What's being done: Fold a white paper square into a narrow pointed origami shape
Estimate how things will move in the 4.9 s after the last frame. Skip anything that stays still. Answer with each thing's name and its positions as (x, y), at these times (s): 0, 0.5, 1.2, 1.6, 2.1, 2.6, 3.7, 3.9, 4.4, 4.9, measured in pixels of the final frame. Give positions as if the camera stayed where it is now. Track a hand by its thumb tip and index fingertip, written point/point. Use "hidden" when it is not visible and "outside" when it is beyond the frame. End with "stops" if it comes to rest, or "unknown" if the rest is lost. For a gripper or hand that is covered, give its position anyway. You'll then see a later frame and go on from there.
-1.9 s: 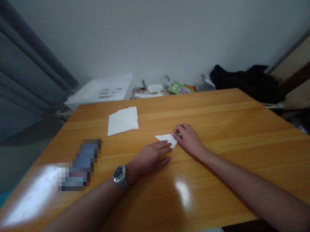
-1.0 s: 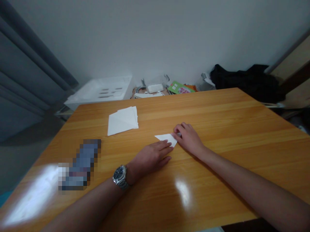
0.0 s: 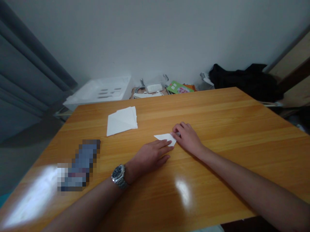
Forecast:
right hand: (173, 133)/(175, 133) (173, 133)/(175, 133) (173, 133)/(175, 133) (173, 133)/(174, 133) (173, 133)/(175, 134) (174, 135)/(174, 134) (175, 135)/(172, 133) (176, 141)/(170, 138) (178, 147)/(169, 144) (179, 143)/(172, 140)

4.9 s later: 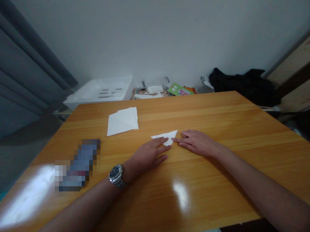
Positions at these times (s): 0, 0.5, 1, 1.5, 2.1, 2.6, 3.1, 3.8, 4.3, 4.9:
right hand: (180, 145)/(173, 141) (184, 135)/(178, 131) (183, 139)/(175, 132) (181, 152)/(172, 143) (185, 136)/(177, 131) (184, 137)/(177, 134) (181, 146)/(172, 144) (180, 147)/(171, 144) (180, 145)/(172, 141) (180, 139)/(174, 139)

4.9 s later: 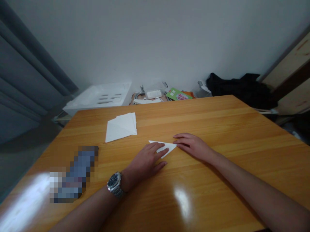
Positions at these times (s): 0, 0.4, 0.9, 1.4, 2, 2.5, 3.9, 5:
right hand: (178, 144)/(173, 144) (178, 143)/(174, 143) (180, 146)/(174, 144) (180, 154)/(171, 147) (181, 157)/(172, 146) (182, 151)/(174, 140) (180, 161)/(170, 149) unknown

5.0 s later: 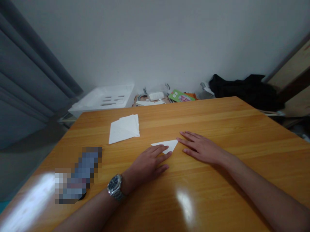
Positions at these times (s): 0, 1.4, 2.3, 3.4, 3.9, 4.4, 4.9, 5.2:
folded white origami paper: (167, 146) (168, 146) (166, 141) (168, 152) stops
left hand: (167, 167)/(172, 154) (167, 169)/(167, 162) (166, 160)/(166, 145) (167, 163)/(167, 151) (165, 159)/(167, 152) (166, 161)/(168, 153) stops

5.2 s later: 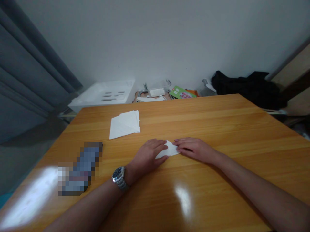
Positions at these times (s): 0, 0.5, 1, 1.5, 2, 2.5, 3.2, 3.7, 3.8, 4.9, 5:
folded white origami paper: (169, 150) (169, 149) (168, 148) (170, 147) (169, 143) (168, 142) (167, 146) (168, 147) (168, 148) (169, 151) (170, 152)
left hand: (167, 157)/(169, 149) (166, 155)/(168, 149) (166, 152)/(167, 148) (163, 148)/(164, 146) (163, 148)/(162, 148) (163, 147)/(163, 147) (163, 148)/(163, 148) (166, 151)/(166, 154) (165, 152)/(166, 154) (167, 156)/(167, 156) (167, 156)/(166, 156)
right hand: (180, 152)/(176, 152) (179, 148)/(174, 147) (178, 147)/(174, 147) (176, 151)/(172, 146) (176, 153)/(168, 147) (174, 152)/(168, 148) (172, 152)/(171, 151) (174, 152)/(171, 152) (174, 153)/(172, 153) (175, 155)/(174, 156) (176, 155)/(175, 156)

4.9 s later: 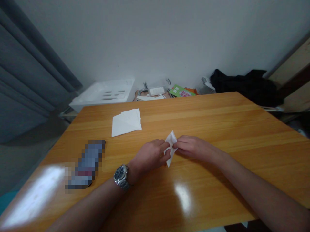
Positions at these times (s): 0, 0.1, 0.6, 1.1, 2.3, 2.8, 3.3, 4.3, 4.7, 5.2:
folded white origami paper: (170, 147) (171, 148) (171, 148) (172, 148) (170, 144) (170, 140) (171, 136) (172, 135) stops
left hand: (169, 151)/(168, 151) (169, 151)/(167, 151) (168, 154)/(172, 150) (172, 170)/(174, 147) (166, 153)/(166, 150) (167, 150)/(166, 147) (169, 148)/(163, 131) (170, 145)/(167, 149) (169, 145)/(166, 149) (166, 150)/(172, 146)
right hand: (176, 150)/(175, 152) (177, 150)/(176, 151) (178, 150)/(175, 151) (178, 149)/(175, 149) (175, 151)/(172, 151) (173, 149)/(171, 150) (174, 144)/(172, 141) (174, 141)/(174, 140) (176, 138)/(176, 133) (177, 139)/(172, 131)

